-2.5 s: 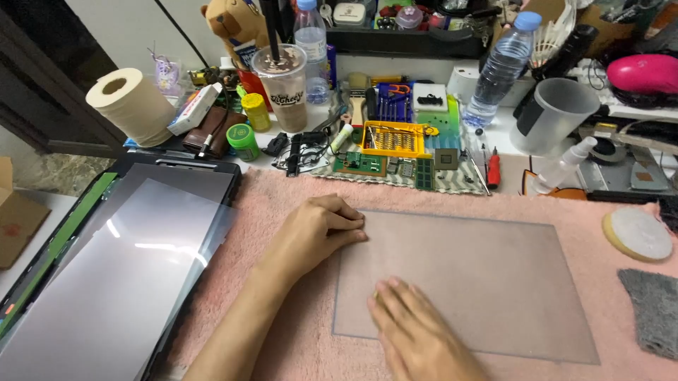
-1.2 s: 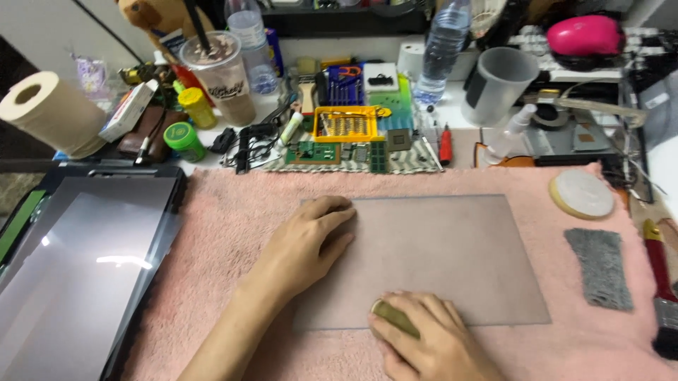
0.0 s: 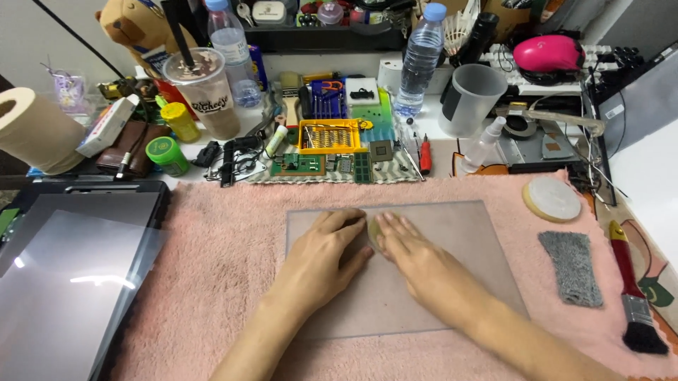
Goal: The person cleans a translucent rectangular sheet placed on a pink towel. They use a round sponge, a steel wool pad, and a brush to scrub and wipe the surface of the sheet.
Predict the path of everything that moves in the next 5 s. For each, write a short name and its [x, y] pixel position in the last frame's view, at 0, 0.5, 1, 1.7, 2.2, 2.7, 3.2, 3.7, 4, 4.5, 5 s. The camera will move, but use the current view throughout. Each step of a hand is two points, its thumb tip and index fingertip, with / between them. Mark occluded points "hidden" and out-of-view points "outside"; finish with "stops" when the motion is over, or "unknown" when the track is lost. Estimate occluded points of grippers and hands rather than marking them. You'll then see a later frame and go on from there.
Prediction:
round olive-green sponge: [386, 232] [411, 290] [408, 214] [426, 318] [442, 217] [486, 288] [483, 274] [529, 275] [449, 237] [287, 230] [321, 237]
left hand: [370, 250]/[367, 221] [363, 252]/[364, 218] [392, 250]/[389, 232] [389, 250]/[386, 234] [420, 249]/[425, 216] [421, 253]/[420, 222] [435, 265]/[427, 224] [431, 273]/[421, 232] [325, 242]/[316, 264] [292, 303]/[285, 265] [291, 305]/[280, 267]
right hand: [414, 264]/[376, 219] [446, 322]/[414, 282] [399, 237]/[399, 194] [433, 365]/[409, 323] [452, 244]/[424, 208] [503, 333]/[468, 287] [515, 316]/[466, 268] [552, 275]/[517, 260] [469, 242]/[446, 223] [294, 255]/[265, 228] [333, 261]/[304, 239]

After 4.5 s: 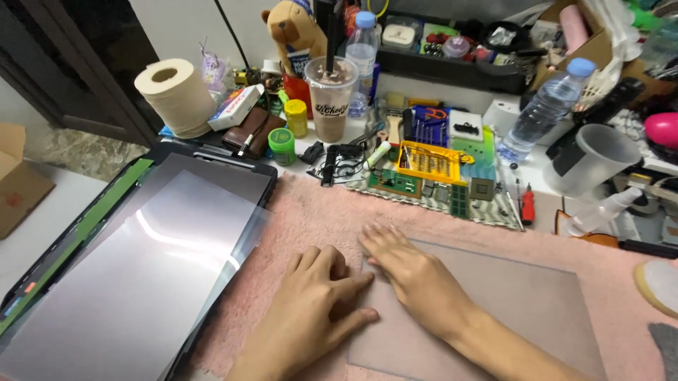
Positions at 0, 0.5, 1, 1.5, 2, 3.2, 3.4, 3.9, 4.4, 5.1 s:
round olive-green sponge: [378, 243] [409, 260] [563, 291] [386, 272] [495, 287] [574, 335] [545, 318] [393, 324] [566, 348] [551, 368]
left hand: [378, 318]/[374, 278] [373, 319]/[368, 278] [357, 321]/[354, 281] [379, 316]/[381, 228] [371, 320]/[375, 241] [364, 354]/[378, 256] [366, 363]/[379, 252] [352, 378]/[376, 257] [362, 354]/[381, 262] [364, 308]/[371, 267]
right hand: [378, 270]/[358, 236] [415, 287]/[392, 257] [572, 319]/[545, 282] [392, 303]/[368, 270] [505, 325]/[475, 291] [585, 371]/[554, 325] [567, 355]/[530, 314] [400, 360]/[372, 338] outside/[555, 345] outside/[530, 379]

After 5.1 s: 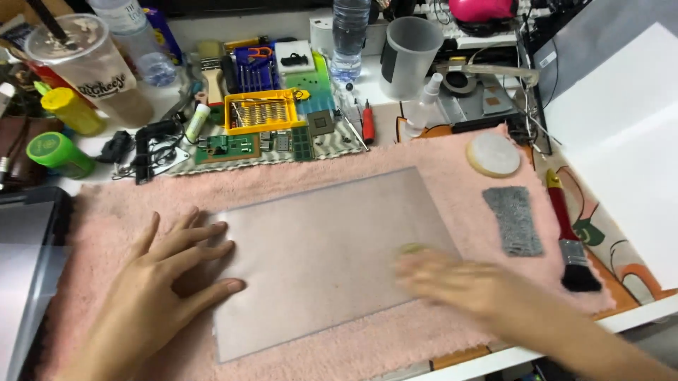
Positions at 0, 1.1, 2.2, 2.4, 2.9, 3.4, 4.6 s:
translucent rectangular sheet: [331, 256] [331, 259] [349, 234] [352, 224] [339, 225] [302, 241] [337, 254]
round olive-green sponge: [416, 264] [447, 191] [473, 178] [488, 175] [486, 177] [485, 180] [225, 227]
left hand: [236, 291]/[229, 248] [202, 248]/[195, 225] [198, 265]/[208, 230] [180, 268]/[187, 231] [173, 273]/[178, 234] [161, 274]/[172, 240] [229, 281]/[174, 207]
right hand: [444, 310]/[399, 283] [492, 177]/[459, 162] [521, 165]/[502, 138] [519, 168]/[504, 143] [494, 187]/[494, 137] [473, 211]/[491, 155] [234, 245]/[203, 224]

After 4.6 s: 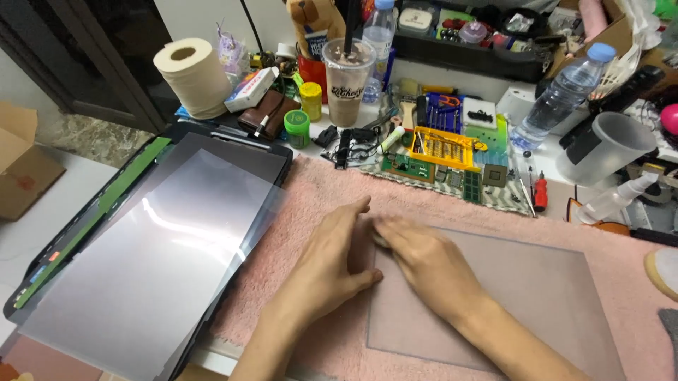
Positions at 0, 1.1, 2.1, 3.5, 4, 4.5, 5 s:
round olive-green sponge: [388, 233] [386, 246] [407, 227] [495, 267] [475, 343] [498, 251] [573, 299]
left hand: [379, 280]/[367, 201] [372, 274]/[384, 212] [380, 274]/[383, 232] [398, 260]/[434, 236] [442, 270]/[440, 240] [477, 279]/[476, 245] [469, 270]/[484, 244]
right hand: [387, 251]/[373, 223] [393, 282]/[369, 245] [415, 247]/[386, 223] [517, 306]/[498, 262] outside/[457, 348] [514, 293]/[480, 246] [598, 345]/[583, 292]

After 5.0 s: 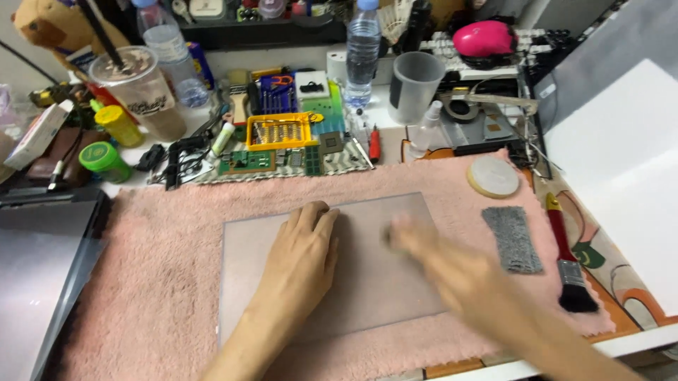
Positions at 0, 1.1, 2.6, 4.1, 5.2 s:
round olive-green sponge: [402, 235] [426, 249] [236, 337] [229, 307] [451, 260]
left hand: [329, 240]/[336, 211] [365, 242]/[358, 212] [230, 294]/[231, 270] [245, 362]/[214, 253] [239, 357]/[215, 250]
right hand: [433, 265]/[400, 228] [465, 276]/[409, 249] [228, 371]/[206, 356] [222, 335]/[196, 311] [440, 277]/[424, 260]

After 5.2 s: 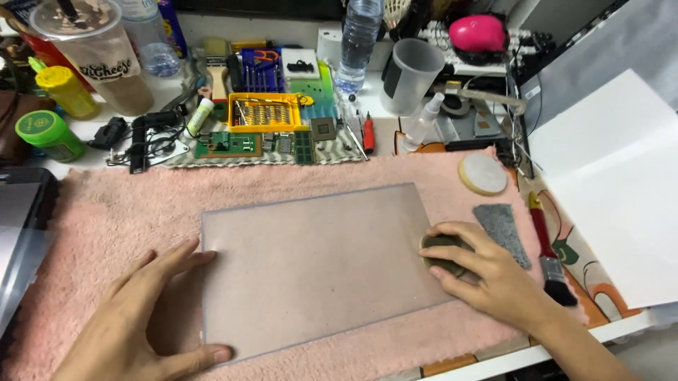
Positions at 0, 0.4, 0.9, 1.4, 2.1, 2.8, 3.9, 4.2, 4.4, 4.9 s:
translucent rectangular sheet: [323, 262] [323, 262] [323, 262] [323, 262] [323, 262] [323, 262] [323, 262] [336, 277] [337, 272] [336, 259]
round olive-green sponge: [447, 256] [333, 260] [241, 278] [421, 232] [219, 239] [256, 233] [441, 180] [440, 178] [437, 179] hidden
left hand: [221, 361]/[193, 244] [237, 340]/[210, 224] [235, 342]/[202, 222] [239, 340]/[206, 212] [228, 297]/[200, 269] [234, 303]/[225, 272] [231, 276]/[208, 236] [223, 276]/[234, 242] [207, 270]/[224, 241] [176, 266]/[189, 233]
right hand: [436, 273]/[420, 256] [322, 284]/[303, 259] [231, 301]/[209, 289] [416, 250]/[399, 222] [210, 253]/[188, 247] [253, 253]/[235, 239] [430, 188]/[423, 163] [438, 194]/[427, 174] [457, 201]/[456, 168] [487, 246]/[464, 209]

